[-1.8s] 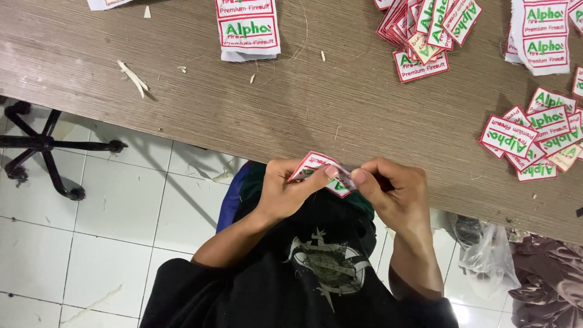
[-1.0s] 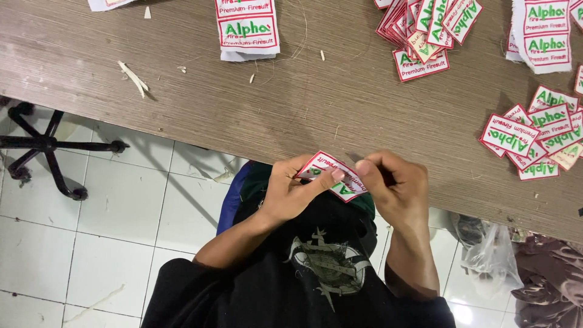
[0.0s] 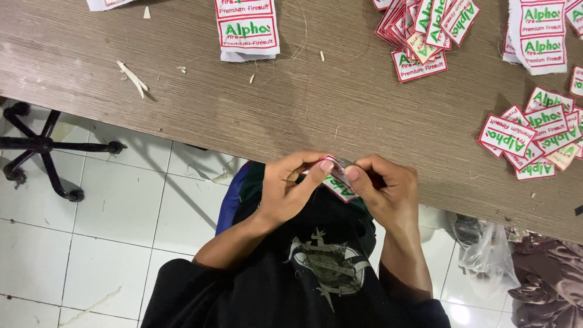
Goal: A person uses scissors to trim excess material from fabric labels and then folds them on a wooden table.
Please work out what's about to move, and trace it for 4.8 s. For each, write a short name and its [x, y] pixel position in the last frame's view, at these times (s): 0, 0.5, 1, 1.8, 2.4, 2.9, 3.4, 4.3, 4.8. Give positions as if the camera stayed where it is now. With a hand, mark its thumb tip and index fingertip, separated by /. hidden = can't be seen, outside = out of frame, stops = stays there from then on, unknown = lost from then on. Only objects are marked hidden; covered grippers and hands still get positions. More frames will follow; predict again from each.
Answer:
red-bordered Alpha fabric label: [334, 179] [337, 183] [332, 173] [354, 142] [374, 137] [362, 139] [355, 148] [357, 156] [355, 149]
red-handled thread snips: [371, 175] [375, 178] [382, 181] [400, 162] [386, 166] [391, 172] [381, 169] [403, 165] [398, 160]
left hand: [330, 165]/[332, 156] [331, 165]/[332, 158] [313, 150]/[321, 152] [291, 142]/[300, 149] [366, 168]/[365, 146] [342, 150]/[342, 156] [337, 154]/[339, 162] [340, 160]/[343, 168] [340, 155]/[342, 160]
right hand: [349, 165]/[352, 178] [354, 161]/[352, 180] [356, 170]/[364, 187] [375, 149]/[373, 157] [361, 155]/[360, 177] [371, 169]/[395, 163] [364, 166]/[382, 159] [399, 145]/[379, 151] [455, 130]/[450, 121]

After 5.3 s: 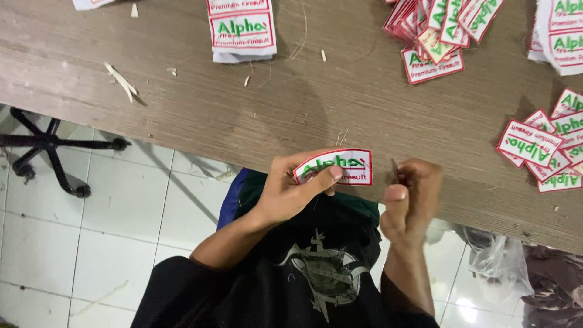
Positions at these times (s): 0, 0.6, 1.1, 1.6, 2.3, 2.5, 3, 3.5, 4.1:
red-bordered Alpha fabric label: [333, 168] [335, 179] [336, 180] [336, 173] [332, 156] stops
red-handled thread snips: [397, 174] [384, 178] [391, 185] [392, 189] [400, 221] [421, 203] [386, 184] [387, 188] [400, 192]
left hand: [340, 170]/[349, 154] [341, 177]/[349, 166] [340, 178]/[349, 152] [341, 172]/[349, 153] [334, 164]/[336, 162] [342, 160]/[347, 154] [345, 166]/[349, 154] [337, 162]/[343, 155] [342, 160]/[343, 149]
right hand: [399, 190]/[399, 172] [367, 181]/[388, 171] [367, 188]/[390, 174] [368, 189]/[395, 180] [376, 223]/[394, 206] [384, 196]/[404, 185] [369, 181]/[390, 182] [370, 186]/[399, 187] [381, 195]/[401, 192]

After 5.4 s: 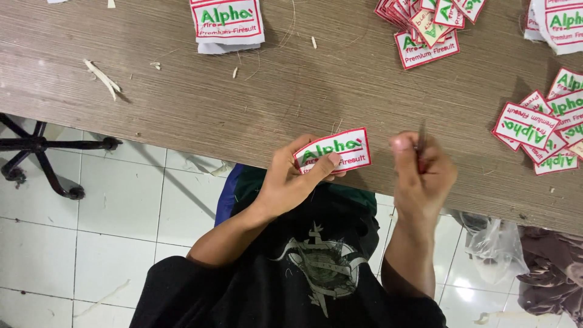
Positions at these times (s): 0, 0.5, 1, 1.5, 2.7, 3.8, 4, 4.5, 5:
red-bordered Alpha fabric label: [333, 153] [335, 186] [344, 172] [342, 176] [350, 172] [347, 175] stops
red-handled thread snips: [421, 151] [388, 171] [375, 169] [386, 173] [389, 170] [377, 177] [378, 177] [367, 179] [366, 177]
left hand: [339, 158]/[339, 151] [345, 169]/[352, 156] [344, 156]/[346, 143] [341, 157]/[345, 140] [337, 163]/[331, 134] [337, 162]/[330, 130] [337, 162]/[329, 129] [338, 161]/[331, 135] [337, 162]/[330, 140]
right hand: [403, 137]/[395, 141] [358, 167]/[372, 163] [359, 166]/[375, 167] [367, 169]/[384, 171] [372, 164]/[371, 169] [360, 173]/[378, 179] [360, 174]/[377, 179] [363, 173]/[365, 184] [358, 172]/[365, 183]

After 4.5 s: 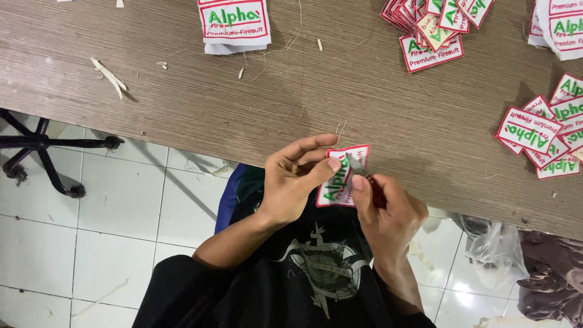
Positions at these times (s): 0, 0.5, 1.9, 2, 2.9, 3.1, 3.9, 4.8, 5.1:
red-bordered Alpha fabric label: [343, 176] [345, 177] [343, 178] [341, 177] [363, 160] [359, 160] [350, 170] [336, 157] [302, 121]
red-handled thread snips: [369, 180] [367, 178] [370, 178] [370, 179] [371, 180] [369, 179] [397, 179] [375, 167] [369, 166]
left hand: [340, 162]/[334, 137] [339, 163]/[332, 141] [331, 160]/[326, 144] [331, 159]/[325, 144] [344, 157]/[343, 142] [341, 160]/[344, 146] [285, 106]/[289, 103] [314, 143]/[293, 108] [281, 109]/[289, 103]
right hand: [365, 175]/[366, 185] [360, 173]/[366, 185] [359, 173]/[371, 184] [357, 176]/[370, 184] [354, 176]/[374, 178] [349, 176]/[370, 176] [378, 167]/[376, 175] [355, 162]/[349, 167] [348, 163]/[341, 167]

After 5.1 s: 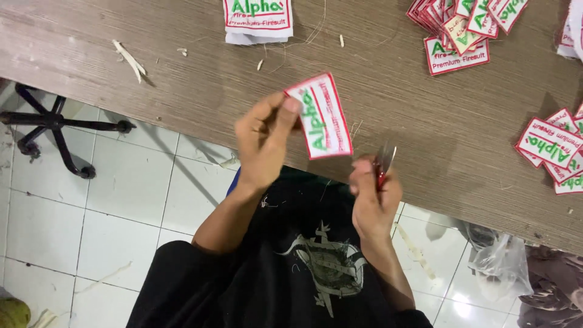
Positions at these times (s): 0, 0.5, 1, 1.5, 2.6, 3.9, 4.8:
red-bordered Alpha fabric label: [321, 117] [352, 147] [338, 154] [338, 159] [339, 150] stops
red-handled thread snips: [383, 168] [386, 169] [385, 176] [382, 172] [382, 177] [389, 175] [408, 186]
left hand: [300, 102]/[308, 97] [339, 156]/[316, 161] [337, 166]/[334, 173] [334, 166]/[321, 186] [339, 161]/[332, 180] [338, 162]/[343, 155] [334, 160]/[338, 153]
right hand: [362, 163]/[354, 167] [357, 160]/[357, 164] [364, 174]/[393, 159] [362, 168]/[388, 150] [366, 168]/[390, 164] [373, 176]/[397, 168] [388, 190]/[406, 179]

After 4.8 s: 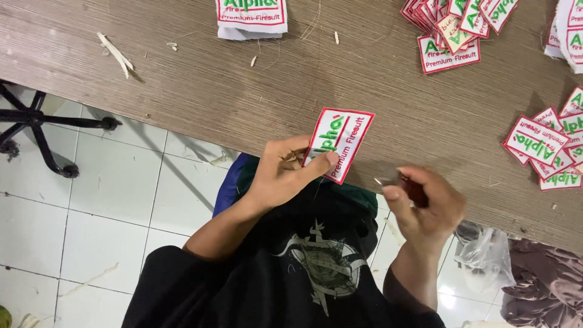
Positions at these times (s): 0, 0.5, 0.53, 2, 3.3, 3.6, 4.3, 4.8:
red-bordered Alpha fabric label: [338, 145] [341, 147] [341, 147] [370, 123] [365, 162] [363, 155] [360, 159] [364, 166]
red-handled thread snips: [404, 184] [386, 185] [388, 183] [400, 158] [373, 175] [375, 178] [365, 178] [413, 168]
left hand: [332, 158]/[336, 151] [338, 162]/[342, 150] [338, 162]/[342, 151] [344, 152]/[342, 140] [337, 169]/[346, 160] [336, 167]/[342, 157] [333, 166]/[337, 163] [332, 171]/[338, 169]
right hand: [384, 188]/[401, 177] [364, 175]/[383, 176] [370, 175]/[387, 174] [415, 167]/[399, 156] [352, 173]/[381, 168] [354, 175]/[384, 173] [349, 174]/[370, 168] [376, 163]/[410, 138]

